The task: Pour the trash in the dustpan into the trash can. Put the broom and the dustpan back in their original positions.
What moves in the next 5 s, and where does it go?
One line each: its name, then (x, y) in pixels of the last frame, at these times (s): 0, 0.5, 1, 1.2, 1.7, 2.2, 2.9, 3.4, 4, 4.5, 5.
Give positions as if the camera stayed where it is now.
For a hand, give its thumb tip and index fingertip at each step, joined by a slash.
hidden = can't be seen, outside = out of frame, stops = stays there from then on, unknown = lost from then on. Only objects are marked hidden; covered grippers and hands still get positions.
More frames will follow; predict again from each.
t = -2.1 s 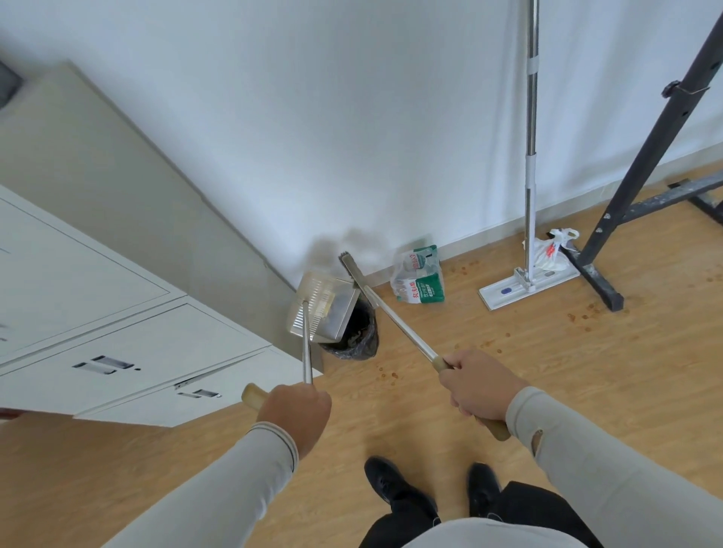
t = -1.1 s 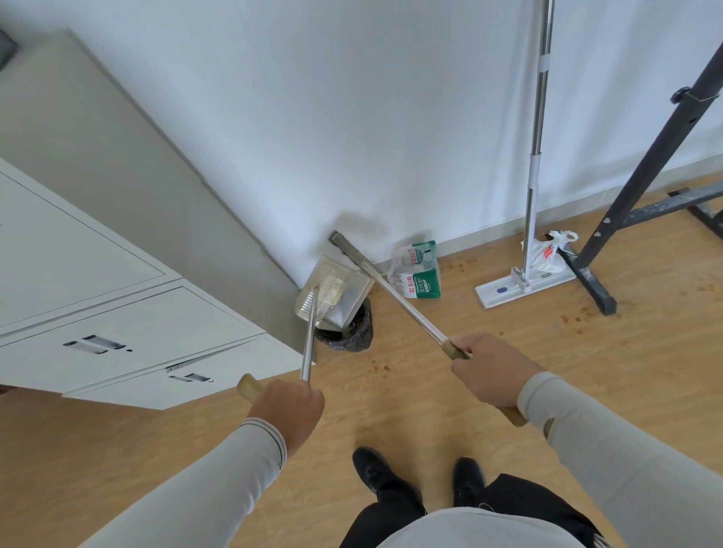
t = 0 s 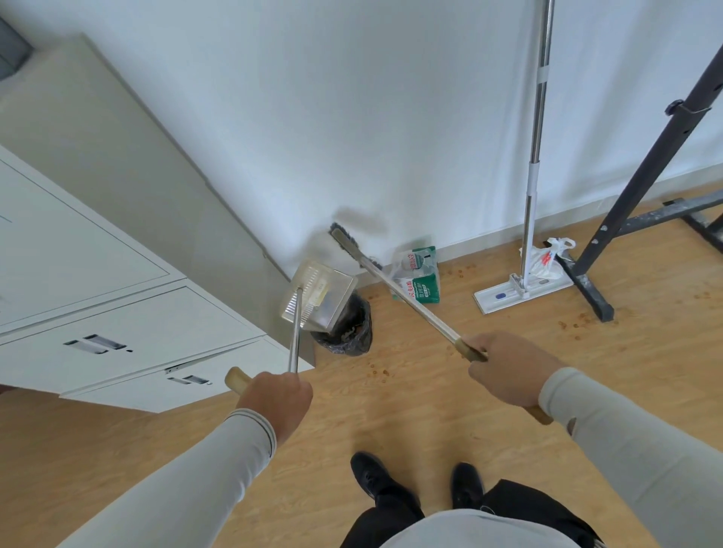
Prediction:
translucent long-handled dustpan: (317, 299) (319, 286) (319, 282) (320, 289) (315, 299) (316, 294) (317, 291) (309, 384) (433, 436) (496, 378) (465, 341)
broom with metal pole and tan grip: (416, 305) (417, 303) (412, 310) (410, 313) (401, 315) (399, 314) (421, 300) (385, 300) (474, 320) (550, 261) (488, 230)
left hand: (279, 397)/(287, 396) (281, 396)/(288, 392) (299, 405)/(302, 399) (299, 401)/(303, 396) (304, 401)/(307, 397) (301, 395)/(305, 389) (284, 336)/(291, 340) (221, 354)/(220, 361) (374, 368)/(369, 378) (451, 325)/(432, 336) (437, 307)/(427, 306)
right hand: (472, 363)/(462, 360) (477, 361)/(465, 362) (459, 370)/(446, 358) (457, 370)/(445, 360) (447, 370)/(435, 351) (448, 372)/(437, 359) (471, 333)/(440, 323) (430, 218)/(419, 244) (493, 212)/(452, 229) (514, 206)/(527, 219) (472, 181)/(479, 184)

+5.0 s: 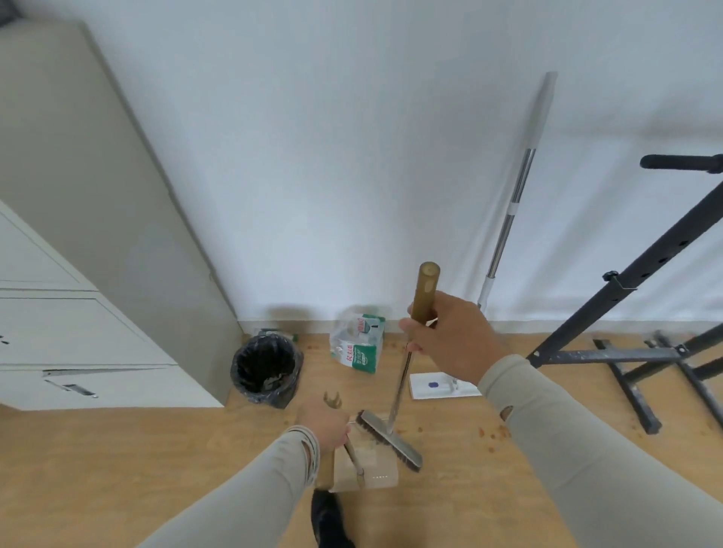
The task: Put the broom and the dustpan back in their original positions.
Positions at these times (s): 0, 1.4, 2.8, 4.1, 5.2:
translucent long-handled dustpan: (360, 463) (325, 336) (315, 342) stops
broom with metal pole and tan grip: (404, 371) (358, 275) (337, 295) (328, 288) (329, 289)
left hand: (343, 418)/(337, 409) (346, 330)/(337, 326) (350, 337)/(343, 323) (349, 349)/(348, 326) (350, 347)/(347, 330)
right hand: (403, 317)/(410, 319) (362, 256)/(364, 261) (345, 292)/(342, 291) (333, 286)/(330, 285) (331, 281)/(330, 288)

